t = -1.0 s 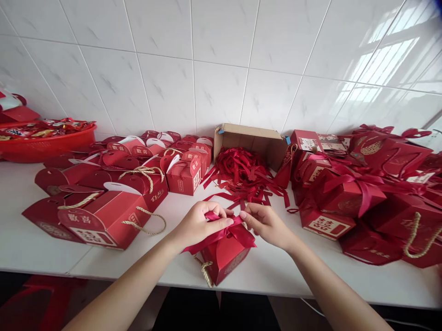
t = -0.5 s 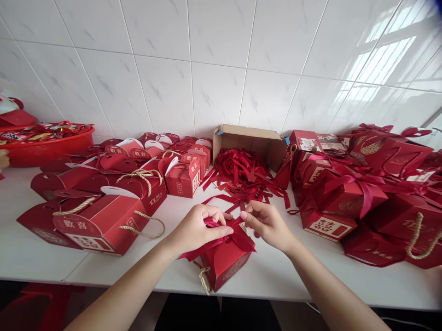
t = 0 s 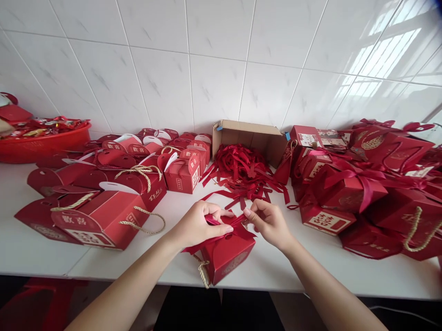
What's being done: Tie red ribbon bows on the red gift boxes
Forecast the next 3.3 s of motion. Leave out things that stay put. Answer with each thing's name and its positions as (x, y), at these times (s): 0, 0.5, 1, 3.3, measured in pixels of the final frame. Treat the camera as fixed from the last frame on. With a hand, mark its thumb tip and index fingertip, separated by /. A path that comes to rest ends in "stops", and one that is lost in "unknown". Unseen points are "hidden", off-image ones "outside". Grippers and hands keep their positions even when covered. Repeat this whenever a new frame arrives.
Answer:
red gift box with round gold emblem: (227, 252) (230, 247) (240, 250) (406, 159)
left hand: (233, 229)/(208, 224) (234, 229)/(215, 229) (235, 226)/(224, 228) (123, 237)/(56, 229)
right hand: (244, 210)/(253, 221) (248, 214)/(255, 231) (242, 234)/(259, 241) (307, 263)/(315, 241)

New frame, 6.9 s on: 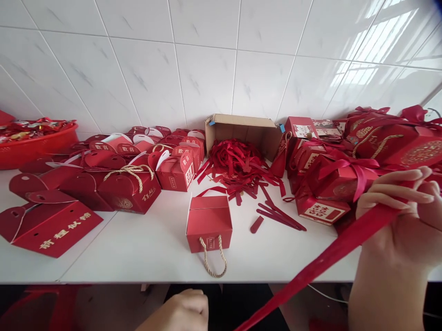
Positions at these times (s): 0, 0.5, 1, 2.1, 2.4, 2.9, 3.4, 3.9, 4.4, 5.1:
red gift box with gold characters and rope handle: (209, 223) (209, 223) (213, 227) (214, 233) (214, 233) (211, 239) (208, 235) (208, 237) (209, 237) (215, 238)
long red satin ribbon: (325, 261) (297, 236) (283, 237) (275, 244) (264, 245) (235, 224) (263, 215) (232, 242) (233, 238) (224, 233)
right hand: (420, 188)/(386, 160) (275, 190)/(276, 188) (253, 204)/(255, 202) (240, 209)/(244, 208) (231, 211)/(235, 209) (221, 191)/(222, 201) (409, 131)/(375, 161) (211, 212)/(217, 222) (207, 209)/(208, 218) (232, 198)/(228, 196)

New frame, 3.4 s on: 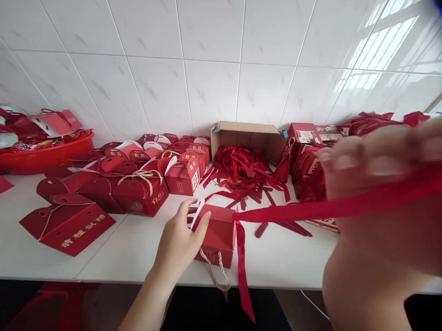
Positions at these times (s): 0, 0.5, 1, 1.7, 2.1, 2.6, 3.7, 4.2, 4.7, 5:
red gift box with gold characters and rope handle: (215, 236) (215, 239) (215, 239) (222, 240) (222, 240) (224, 240) (221, 245) (219, 254) stops
long red satin ribbon: (266, 214) (238, 243) (239, 240) (229, 236) (223, 218) (220, 216) (218, 214) (218, 220) stops
left hand: (209, 213)/(201, 202) (208, 217)/(202, 207) (208, 216)/(203, 210) (178, 221)/(173, 230) (171, 239)/(166, 247) (177, 221)/(187, 214) (143, 205)/(151, 217) (186, 153)/(185, 159) (202, 154)/(200, 160) (195, 146)/(195, 147)
right hand: (386, 141)/(362, 166) (218, 214)/(223, 224) (214, 211)/(215, 220) (237, 201)/(234, 199) (260, 226)/(262, 232) (254, 228)/(240, 243) (281, 195)/(276, 193) (264, 156)/(254, 153) (259, 143)/(249, 140) (260, 140)/(252, 136)

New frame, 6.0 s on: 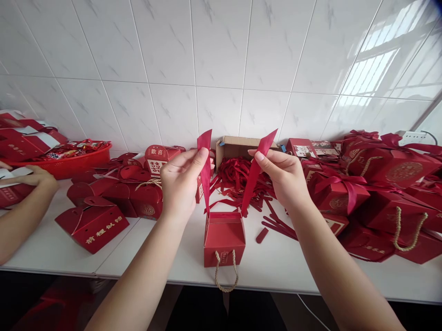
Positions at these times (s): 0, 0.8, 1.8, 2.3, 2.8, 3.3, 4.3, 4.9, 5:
long red satin ribbon: (224, 213) (225, 183) (226, 193) (230, 223) (226, 224) (227, 226) (227, 223) (229, 222) (232, 218)
left hand: (206, 149)/(207, 152) (235, 178)/(213, 168) (196, 199)/(192, 176) (170, 235)/(173, 228) (195, 224)/(194, 220) (218, 224)/(212, 212) (219, 224)/(212, 231) (219, 225)/(213, 213) (223, 223)/(218, 211)
right hand: (256, 155)/(251, 153) (233, 178)/(225, 184) (262, 192)/(254, 191) (285, 229)/(290, 246) (266, 220)/(266, 208) (231, 237)/(234, 224) (243, 220)/(255, 232) (254, 214)/(254, 222) (254, 209)/(253, 220)

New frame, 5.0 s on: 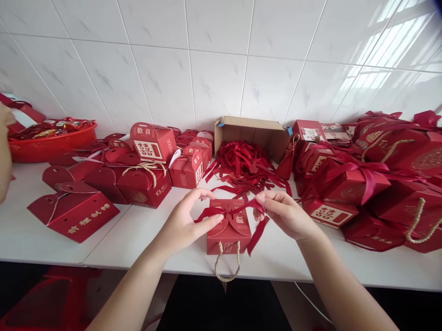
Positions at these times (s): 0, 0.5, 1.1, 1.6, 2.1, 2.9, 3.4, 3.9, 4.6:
red gift box with gold characters and rope handle: (228, 228) (229, 229) (229, 229) (226, 230) (227, 230) (228, 231) (223, 233) (222, 238) (222, 238)
long red satin ribbon: (231, 209) (240, 203) (231, 203) (239, 191) (229, 199) (227, 204) (228, 202) (229, 217) (230, 229)
left hand: (220, 214)/(215, 200) (231, 194)/(224, 192) (213, 209)/(201, 223) (231, 173)/(237, 188) (222, 204)/(221, 204) (224, 204)/(222, 208) (222, 210)/(223, 208) (222, 214)/(223, 215) (220, 213)/(227, 215)
right hand: (257, 200)/(256, 211) (242, 206)/(237, 202) (231, 202)/(231, 208) (224, 207)/(227, 218) (228, 199)/(237, 204) (227, 209)/(225, 216) (226, 206)/(220, 213) (243, 219)/(232, 205) (240, 217)/(221, 223)

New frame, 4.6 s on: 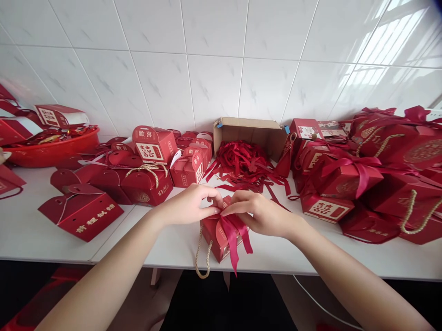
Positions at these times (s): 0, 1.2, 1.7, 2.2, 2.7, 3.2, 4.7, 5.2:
red gift box with gold characters and rope handle: (222, 233) (222, 232) (221, 232) (222, 232) (225, 234) (228, 233) (227, 236) (231, 238)
long red satin ribbon: (229, 224) (230, 225) (228, 225) (229, 225) (232, 225) (233, 218) (234, 218) (237, 220)
left hand: (220, 210)/(227, 212) (224, 207)/(215, 210) (211, 204)/(214, 214) (221, 210)/(216, 214) (232, 209)/(215, 213) (234, 212)/(220, 216) (232, 214)/(214, 216) (234, 215)/(216, 217)
right hand: (238, 213)/(220, 219) (242, 216)/(220, 226) (241, 215)/(220, 224) (242, 215)/(220, 224) (240, 214)/(226, 225) (243, 201)/(253, 199) (236, 199)/(246, 209) (243, 198)/(252, 210)

